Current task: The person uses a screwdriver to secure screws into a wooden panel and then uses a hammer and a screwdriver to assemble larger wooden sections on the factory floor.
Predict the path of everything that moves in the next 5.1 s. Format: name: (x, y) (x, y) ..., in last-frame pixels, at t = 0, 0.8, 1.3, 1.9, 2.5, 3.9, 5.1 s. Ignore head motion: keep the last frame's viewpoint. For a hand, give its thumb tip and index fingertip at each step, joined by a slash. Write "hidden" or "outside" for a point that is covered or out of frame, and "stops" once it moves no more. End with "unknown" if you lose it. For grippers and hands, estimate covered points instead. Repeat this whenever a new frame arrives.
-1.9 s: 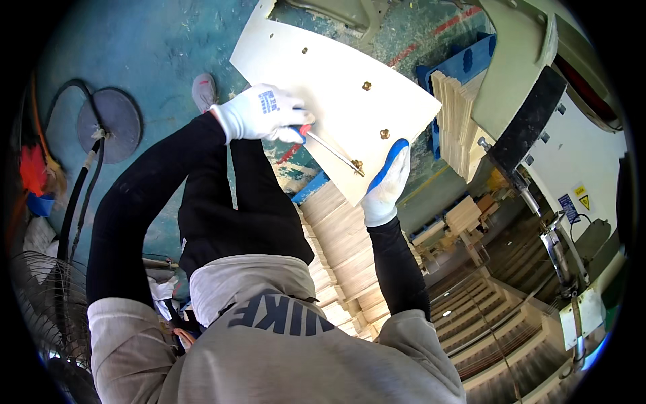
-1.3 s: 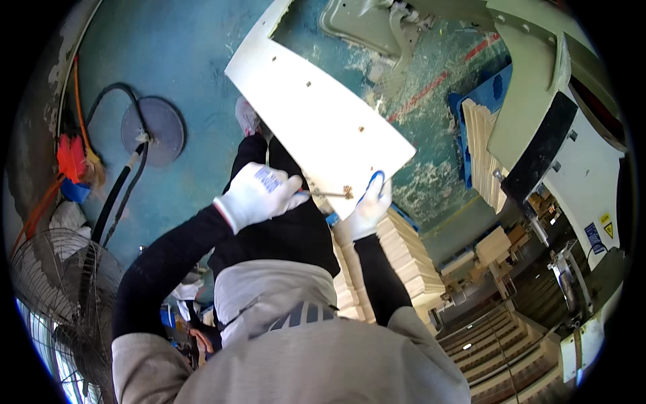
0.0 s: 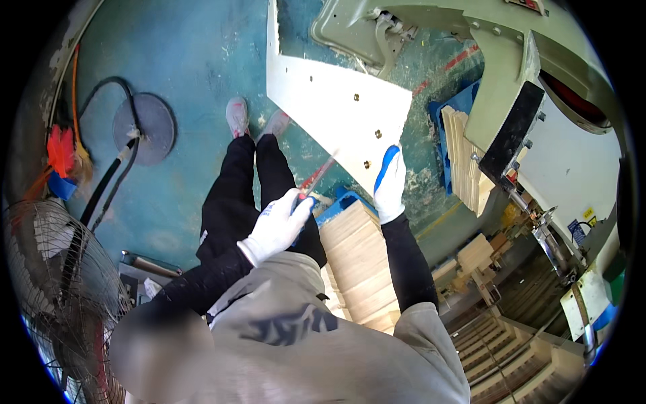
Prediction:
L-shaped plywood panel: (333, 106) (325, 112) (332, 112) (330, 109) (327, 117) (313, 104) (218, 112)
red and black screwdriver: (311, 185) (307, 169) (320, 173) (327, 171) (335, 193) (288, 194) (148, 197)
left hand: (310, 201)/(305, 203) (294, 180)/(278, 165) (312, 180)/(303, 166) (321, 176)/(313, 165) (335, 199)/(336, 187) (299, 207)/(296, 223) (171, 195)/(164, 189)
right hand: (394, 148)/(385, 133) (378, 158)/(354, 146) (383, 175)/(377, 165) (386, 163)/(373, 158) (369, 188)/(373, 177) (338, 157)/(336, 141) (183, 193)/(192, 169)

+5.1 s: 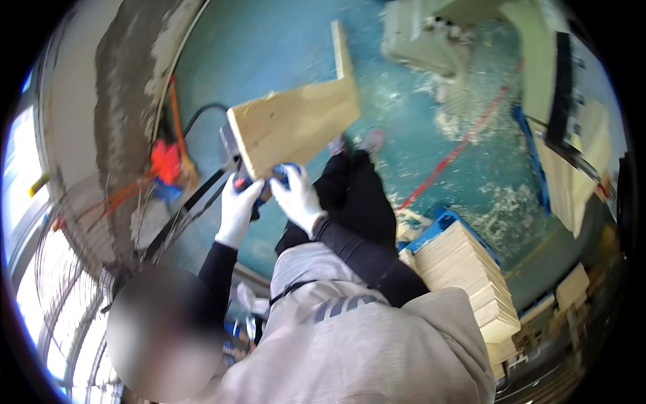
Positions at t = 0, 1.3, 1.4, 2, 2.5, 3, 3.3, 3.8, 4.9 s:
L-shaped plywood panel: (301, 119) (522, 279) (541, 292) (608, 231) (561, 129) (561, 129) (561, 129) hidden hidden
red and black screwdriver: (241, 182) (485, 222) (474, 199) (555, 157) (568, 175) (576, 215) (582, 227) (581, 239) (593, 277)
left hand: (261, 182)/(256, 177) (490, 230)/(476, 230) (481, 206)/(470, 204) (554, 167)/(546, 163) (564, 182)/(563, 178) (573, 219)/(573, 215) (581, 229)/(581, 226) (580, 243)/(581, 238) (593, 278)/(593, 276)
right hand: (273, 183)/(281, 165) (508, 299)/(510, 290) (522, 310)/(525, 302) (595, 222)/(592, 212) (538, 271)/(537, 268) (555, 277)/(554, 274) (543, 286)/(542, 283) (573, 284)/(572, 282) (593, 280)/(591, 280)

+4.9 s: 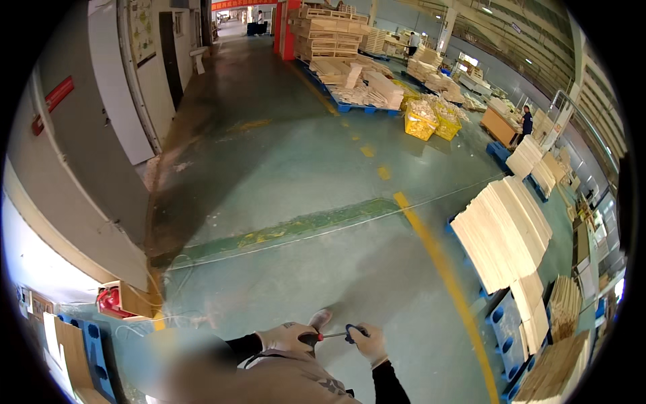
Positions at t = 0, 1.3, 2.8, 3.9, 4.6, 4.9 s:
red and black screwdriver: (322, 336) (489, 203) (501, 130) (512, 125) (521, 122) (521, 122)
left hand: (311, 349)/(318, 338) (441, 146)/(437, 147) (498, 130)/(496, 131) (511, 125)/(510, 126) (519, 122)/(518, 122) (520, 122)/(518, 123)
right hand: (350, 329)/(350, 335) (490, 207)/(487, 209) (506, 131)/(505, 132) (515, 126)/(515, 127) (525, 123)/(525, 124) (524, 122)/(524, 122)

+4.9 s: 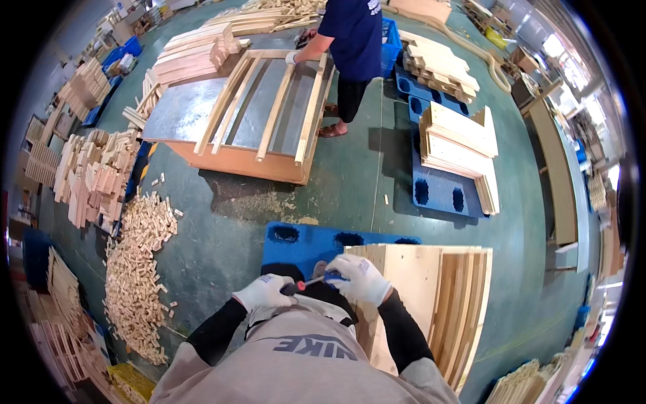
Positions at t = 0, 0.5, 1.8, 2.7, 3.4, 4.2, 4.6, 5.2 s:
red and black screwdriver: (303, 285) (301, 163) (381, 168) (353, 157) (352, 163) (358, 158) (384, 165) (351, 193)
wooden-handled claw hammer: hidden hidden hidden (276, 142) (287, 141) (300, 141) (365, 161) (349, 180)
left hand: (296, 300)/(290, 290) (305, 176)/(298, 175) (378, 161)/(379, 158) (351, 149)/(353, 147) (350, 156)/(350, 155) (359, 152)/(359, 152) (382, 158)/(381, 155) (345, 174)/(347, 177)
right hand: (330, 278)/(331, 270) (321, 147)/(324, 145) (370, 137)/(367, 139) (314, 147)/(313, 146) (272, 154)/(266, 152) (300, 131)/(297, 132) (364, 146)/(362, 148) (357, 165)/(351, 169)

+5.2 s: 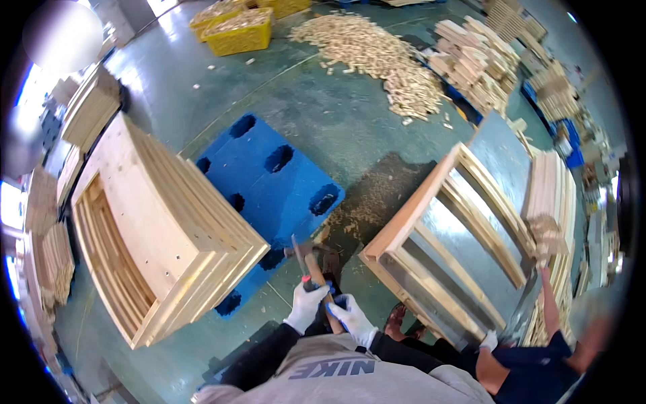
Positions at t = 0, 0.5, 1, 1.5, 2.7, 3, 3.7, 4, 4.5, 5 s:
red and black screwdriver: (305, 276) (272, 163) (186, 132) (166, 124) (137, 81) (129, 76) (98, 54) (99, 61) (96, 61) (99, 68)
wooden-handled claw hammer: (320, 283) (360, 168) (369, 156) (269, 67) (179, 24) (163, 19) (146, 29) (131, 29) (127, 39) (114, 39)
left hand: (330, 285)/(325, 285) (284, 162)/(290, 166) (195, 132)/(196, 135) (169, 126)/(168, 129) (134, 81)/(132, 87) (131, 73)/(132, 75) (100, 53)/(101, 54) (102, 59)/(103, 58) (99, 59)/(99, 60) (99, 67)/(98, 70)
right hand: (330, 306)/(332, 298) (362, 192)/(367, 193) (372, 177)/(373, 178) (269, 76)/(276, 78) (178, 30)/(179, 29) (163, 23)/(165, 22) (147, 30)/(147, 29) (133, 28)/(134, 28) (129, 40)/(129, 40) (113, 41)/(114, 41)

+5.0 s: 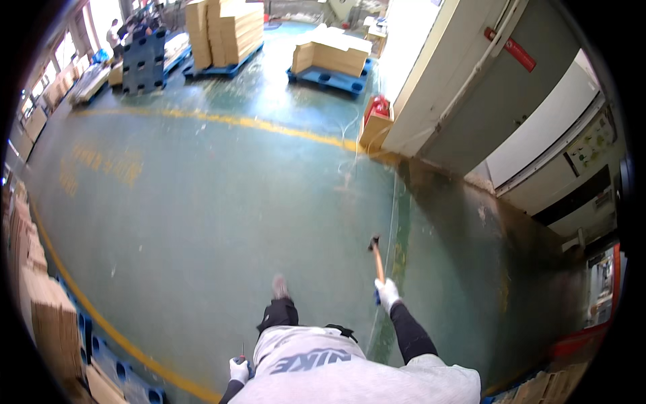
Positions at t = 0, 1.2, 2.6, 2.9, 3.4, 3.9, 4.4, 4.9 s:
L-shaped plywood panel: (331, 39) (331, 39) (331, 39) (331, 39) (326, 42) (325, 36) (326, 30) (329, 25)
red and black screwdriver: (242, 357) hidden (289, 34) (285, 24) (291, 14) (302, 8) (316, 8) (329, 20)
wooden-handled claw hammer: (381, 270) (262, 36) (292, 14) (313, 22) (328, 34) (328, 34) (326, 32) (315, 26)
left hand: (241, 359)/(233, 353) (258, 42)/(260, 45) (295, 15)/(295, 16) (315, 22)/(315, 24) (329, 34)/(329, 35) (327, 33)/(326, 35) (326, 31)/(324, 32) (318, 27)/(317, 28)
right hand: (371, 279)/(373, 284) (262, 40)/(267, 39) (287, 33)/(288, 35) (284, 23)/(285, 25) (292, 15)/(291, 16) (304, 11)/(304, 12) (319, 11)/(319, 12) (328, 22)/(330, 22)

